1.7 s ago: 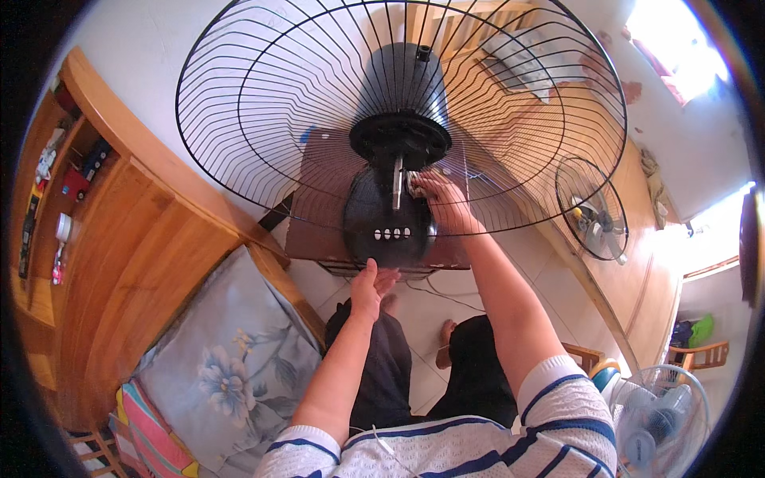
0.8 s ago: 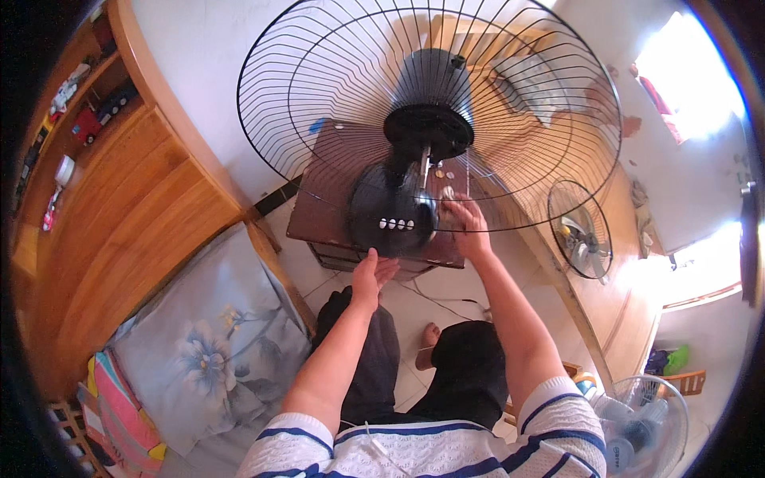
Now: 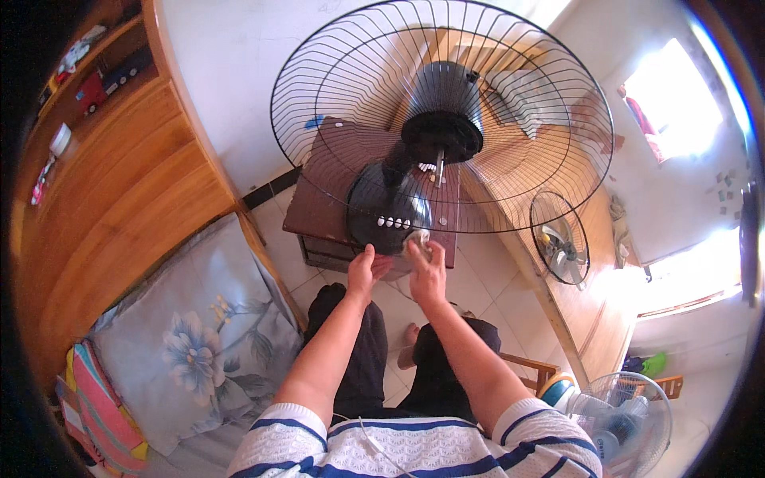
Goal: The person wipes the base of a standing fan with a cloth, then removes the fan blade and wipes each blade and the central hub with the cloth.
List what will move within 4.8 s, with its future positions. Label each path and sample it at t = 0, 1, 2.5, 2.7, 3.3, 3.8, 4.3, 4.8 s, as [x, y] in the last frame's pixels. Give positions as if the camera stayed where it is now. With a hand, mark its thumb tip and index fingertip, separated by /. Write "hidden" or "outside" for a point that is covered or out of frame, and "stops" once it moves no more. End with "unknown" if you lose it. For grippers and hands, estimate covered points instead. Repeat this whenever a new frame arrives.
beige cleaning cloth: [417, 243] [440, 202] [393, 257] [368, 261] [333, 194] [373, 192] [383, 199] [371, 204]
left hand: [368, 243]/[384, 253] [364, 245]/[383, 256] [364, 245]/[383, 255] [353, 258]/[387, 259] [333, 202]/[323, 182] [366, 198]/[375, 189] [376, 214]/[393, 214] [355, 214]/[374, 219]
right hand: [419, 268]/[411, 244] [435, 231]/[435, 205] [396, 289]/[387, 265] [372, 297]/[365, 264] [410, 245]/[425, 221] [399, 240]/[421, 216] [404, 242]/[425, 219] [405, 242]/[425, 218]

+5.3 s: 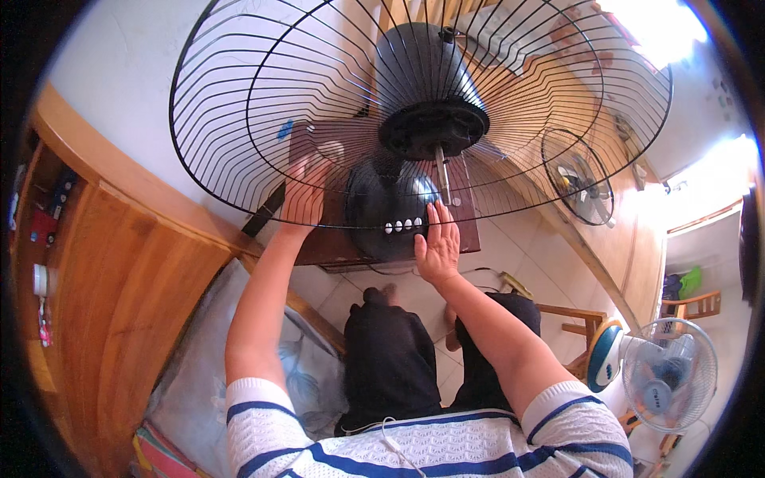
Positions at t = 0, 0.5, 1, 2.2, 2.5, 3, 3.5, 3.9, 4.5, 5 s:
beige cleaning cloth: [325, 154] [333, 174] [326, 227] [386, 255] [399, 300] [429, 327] [435, 322] [438, 332] [432, 301] [454, 195]
left hand: [320, 185]/[332, 167] [333, 187]/[344, 172] [325, 243]/[331, 232] [384, 270]/[391, 262] [380, 299]/[393, 282] [408, 323]/[419, 304] [393, 313]/[405, 304] [414, 340]/[419, 319] [420, 322]/[434, 309] [391, 263]/[356, 243]

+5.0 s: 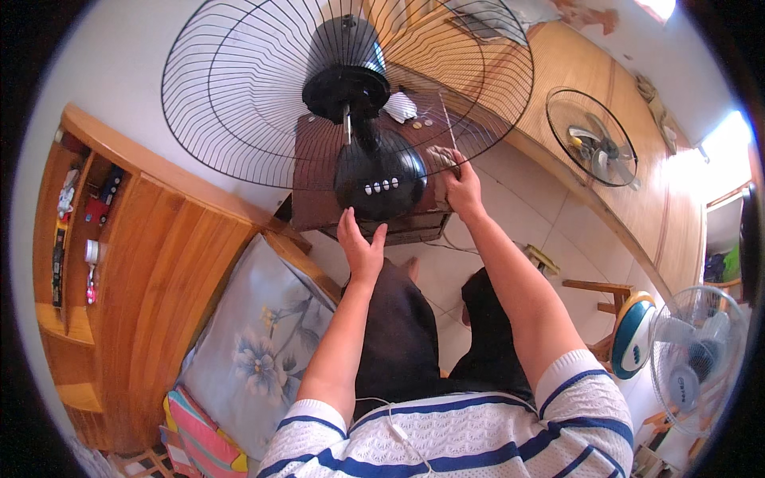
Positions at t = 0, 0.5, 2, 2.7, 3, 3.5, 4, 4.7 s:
beige cleaning cloth: [442, 159] [399, 131] hidden [419, 168] [400, 207] [371, 235] [397, 195] [326, 194]
left hand: [385, 225]/[352, 208] [404, 218]/[351, 194] [403, 221]/[351, 200] [406, 215]/[353, 194] [395, 210]/[354, 191] [376, 239]/[373, 226] [401, 209]/[407, 190] [330, 200]/[322, 185]
right hand: [441, 169]/[445, 154] [404, 142]/[393, 128] [378, 125]/[368, 119] [428, 183]/[415, 163] [404, 227]/[392, 209] [387, 257]/[382, 239] [422, 210]/[415, 186] [421, 216]/[414, 185]

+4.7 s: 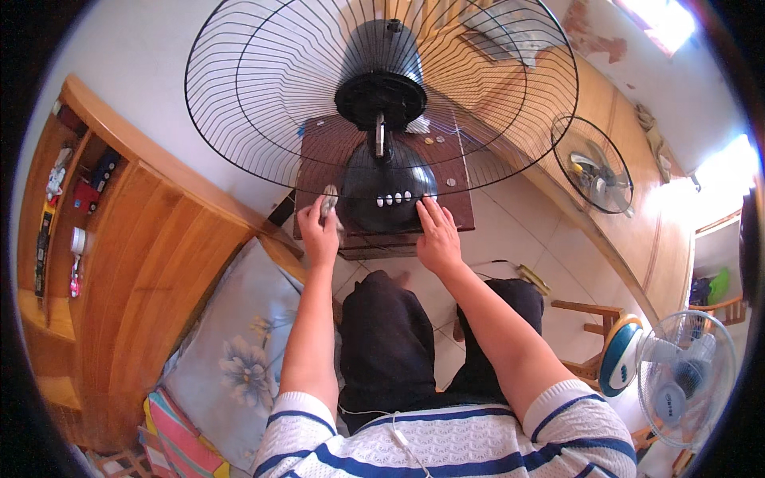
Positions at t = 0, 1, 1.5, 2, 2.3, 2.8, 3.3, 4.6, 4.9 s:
beige cleaning cloth: [330, 204] [362, 193] [355, 251] [453, 223] [426, 136] [444, 146] [448, 166] [415, 109] [429, 139]
left hand: [334, 210]/[327, 195] [365, 208]/[368, 193] [351, 248]/[350, 233] [384, 216]/[384, 195] [357, 150]/[367, 144] [376, 108]/[397, 116] [380, 107]/[391, 118] [383, 116]/[396, 119] [384, 115]/[397, 120]
right hand: [426, 234]/[422, 202] [431, 242]/[425, 205] [410, 230]/[407, 216] [440, 226]/[445, 200] [427, 150]/[427, 115] [441, 161]/[439, 129] [445, 182]/[442, 149] [424, 128]/[413, 106] [437, 154]/[435, 128]

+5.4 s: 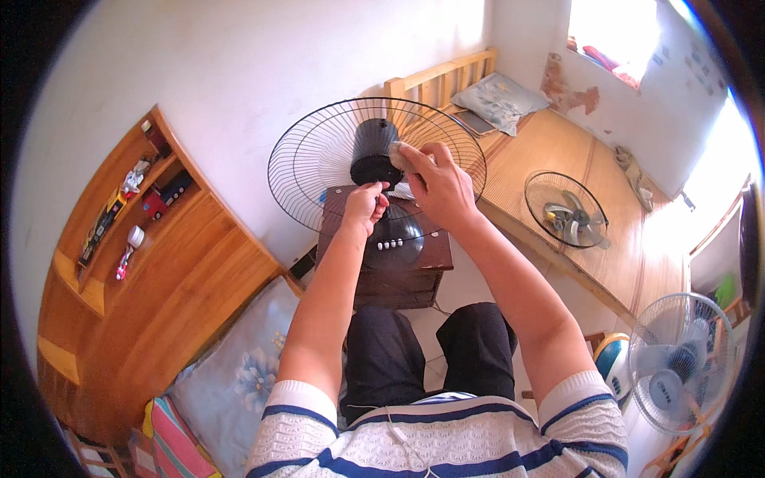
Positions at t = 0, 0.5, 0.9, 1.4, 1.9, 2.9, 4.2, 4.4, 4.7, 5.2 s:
beige cleaning cloth: [400, 157] [433, 197] [479, 257] [482, 270] [486, 279] [479, 298] [487, 309] stops
left hand: [378, 182]/[387, 186] [367, 184]/[374, 190] [302, 219]/[307, 221] [313, 252]/[316, 251] [370, 270]/[371, 268] [406, 284]/[395, 253] [414, 272]/[404, 245] [405, 279]/[393, 254] [387, 299]/[374, 275] [389, 316]/[376, 294]
right hand: [413, 174]/[405, 149] [440, 212]/[437, 188] [477, 257]/[477, 242] [482, 268]/[479, 254] [486, 271]/[481, 260] [478, 287]/[471, 282] [493, 295]/[480, 297] stops

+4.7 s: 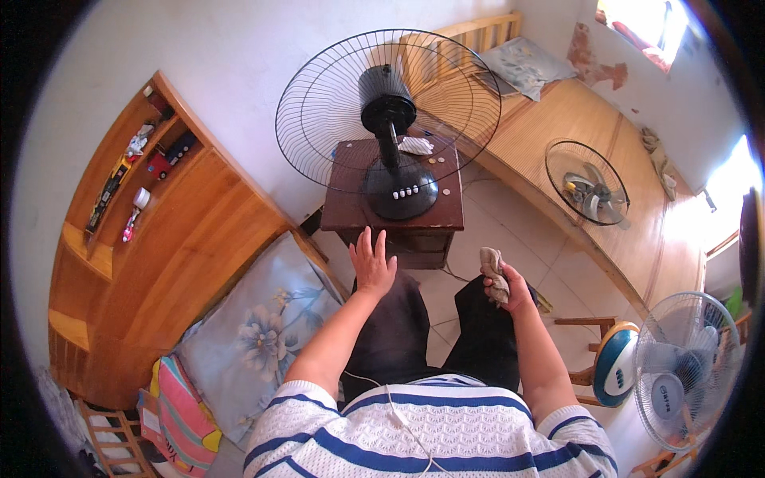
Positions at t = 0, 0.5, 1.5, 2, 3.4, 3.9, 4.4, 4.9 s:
left hand: [394, 257]/[382, 231] [395, 275]/[383, 251] stops

